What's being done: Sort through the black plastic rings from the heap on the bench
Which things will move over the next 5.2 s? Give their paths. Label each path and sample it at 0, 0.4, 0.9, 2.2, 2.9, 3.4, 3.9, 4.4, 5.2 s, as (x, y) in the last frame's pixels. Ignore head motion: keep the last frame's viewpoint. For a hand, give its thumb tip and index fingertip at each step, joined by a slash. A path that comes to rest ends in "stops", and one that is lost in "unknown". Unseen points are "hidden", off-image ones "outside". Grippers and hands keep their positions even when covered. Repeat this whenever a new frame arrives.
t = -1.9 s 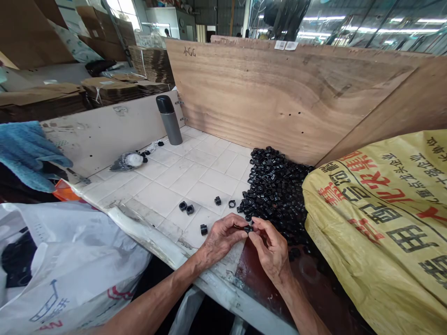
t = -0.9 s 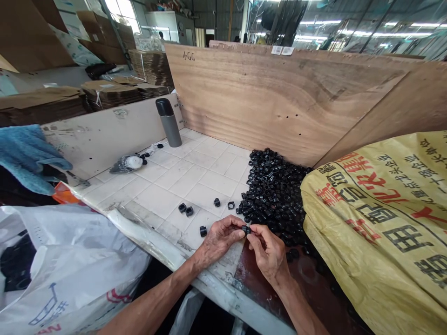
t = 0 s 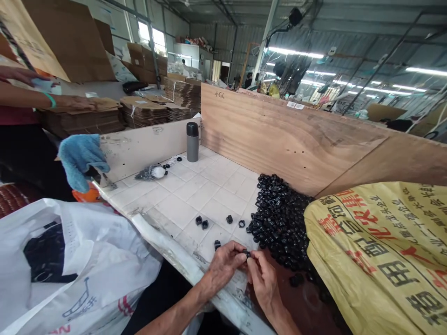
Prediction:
black plastic ring: (247, 254) (250, 256) (247, 255) (245, 265) (206, 235) stops
black plastic ring: (242, 223) (242, 223) (242, 223) (242, 223) (242, 223) (243, 244) (239, 240) (240, 247) (249, 250)
left hand: (248, 255)/(248, 255) (253, 259)/(251, 258) (252, 258)/(251, 256) (243, 267)/(251, 262) (236, 247)/(238, 242) (243, 248)/(250, 244) (240, 246)/(246, 236) (243, 253)/(249, 245) (255, 258)/(254, 254)
right hand: (249, 259)/(246, 260) (251, 262)/(250, 264) (253, 260)/(253, 258) (251, 259)/(250, 267) (258, 256)/(256, 251) (259, 258)/(254, 237) (250, 245)/(242, 229) (263, 253)/(254, 245) (257, 254)/(258, 250)

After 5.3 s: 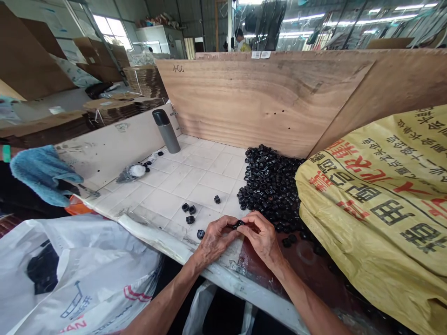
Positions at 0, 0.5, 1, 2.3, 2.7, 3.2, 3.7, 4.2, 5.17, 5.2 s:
right hand: (240, 226)/(242, 225) (244, 226)/(238, 221) (242, 228)/(241, 221) (242, 225)/(246, 240) (242, 223)/(238, 225) (243, 222)/(241, 217) (241, 226)/(240, 222) (242, 228)/(245, 225) (241, 224)/(244, 235) (241, 224)/(246, 236)

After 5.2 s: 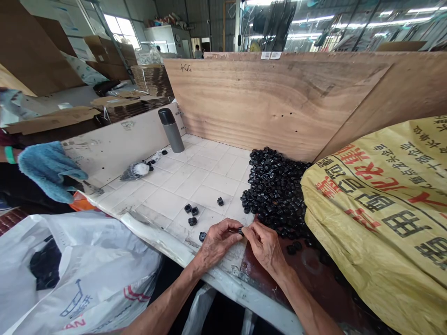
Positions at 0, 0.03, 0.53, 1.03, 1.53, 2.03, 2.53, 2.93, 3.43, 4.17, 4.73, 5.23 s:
black plastic ring: (240, 230) (241, 230) (238, 232) (239, 232) (238, 230) (239, 229) (241, 228) (227, 237) (199, 229) stops
left hand: (242, 235)/(242, 229) (242, 235)/(242, 229) (241, 237)/(242, 231) (241, 237)/(243, 230) (239, 233)/(239, 226) (239, 232)/(241, 227) (241, 232)/(242, 229) (225, 236)/(232, 231) (249, 218)/(253, 197) (246, 237)/(251, 230) (233, 217)/(235, 205) (264, 161)/(259, 154)
right hand: (245, 229)/(248, 240) (245, 229)/(249, 241) (244, 232)/(252, 247) (247, 230)/(251, 245) (246, 232)/(248, 242) (245, 234)/(242, 229) (244, 232)/(245, 232) (253, 243)/(253, 242) (282, 246)/(279, 242) (268, 255)/(263, 240) (268, 254)/(261, 241) (272, 249)/(268, 243)

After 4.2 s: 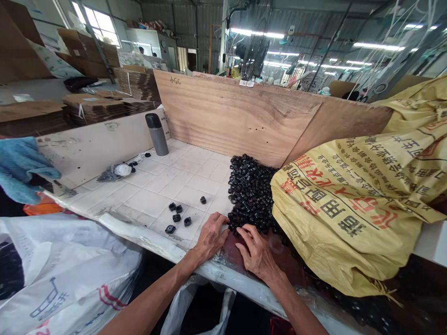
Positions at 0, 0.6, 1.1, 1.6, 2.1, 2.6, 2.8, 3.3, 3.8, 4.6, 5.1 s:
handful of black plastic rings: hidden hidden (238, 160) (238, 163) (230, 181) (229, 197) (233, 194) (227, 201) stops
black plastic ring: hidden hidden hidden hidden hidden hidden hidden (232, 235) (225, 241) (232, 247) (237, 244)
left hand: (225, 228)/(229, 222) (214, 212)/(216, 202) (242, 165)/(238, 159) (245, 166)/(242, 166) (235, 179)/(233, 180) (236, 192)/(233, 194) (238, 192)/(233, 188) (235, 236)/(236, 241) (231, 247)/(230, 239) (234, 253)/(241, 238) (238, 251)/(237, 241)
right hand: (242, 240)/(238, 228) (242, 240)/(237, 229) (246, 235)/(242, 231) (242, 234)/(241, 234) (239, 242)/(233, 230) (244, 240)/(241, 244) (247, 238)/(244, 240) (260, 252)/(256, 249) (254, 261)/(248, 258) (243, 244)/(244, 244) (241, 247)/(242, 247)

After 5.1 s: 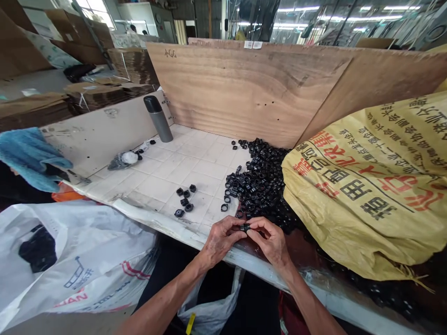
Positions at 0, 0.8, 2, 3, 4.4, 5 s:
black plastic ring: (245, 227) (244, 228) (244, 229) (243, 230) hidden (207, 212)
black plastic ring: hidden hidden hidden hidden (269, 226) (255, 225)
left hand: (246, 234)/(245, 224) (244, 235)/(245, 226) (244, 233)/(245, 227) (243, 237)/(243, 226) (217, 215)/(220, 210) (235, 228)/(237, 222)

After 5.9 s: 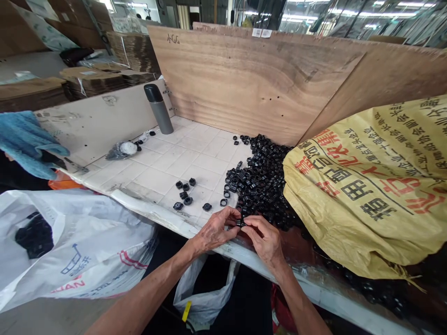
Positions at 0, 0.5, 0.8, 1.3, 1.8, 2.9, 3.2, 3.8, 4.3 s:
black plastic ring: (240, 222) (241, 223) (242, 225) (240, 222) (241, 226) (210, 194) stops
black plastic ring: (223, 202) (223, 202) (223, 202) (223, 202) (223, 202) (231, 217) (236, 220) stops
black plastic ring: hidden hidden hidden hidden hidden (249, 218) (243, 220) (244, 223) (243, 225)
left hand: (238, 229)/(241, 218) (240, 228)/(242, 221) (241, 230)/(243, 224) (239, 226)/(241, 219) (239, 230)/(243, 225) (231, 221)/(233, 215) (235, 224)/(241, 217) (238, 227)/(239, 218) (238, 225)/(239, 218)
right hand: (247, 227)/(244, 225) (246, 228)/(244, 222) (248, 224)/(245, 231) (243, 231)/(247, 238) (246, 227)/(244, 228) (250, 224)/(248, 216) (248, 224)/(246, 220) (247, 227)/(244, 220) (244, 230)/(245, 229)

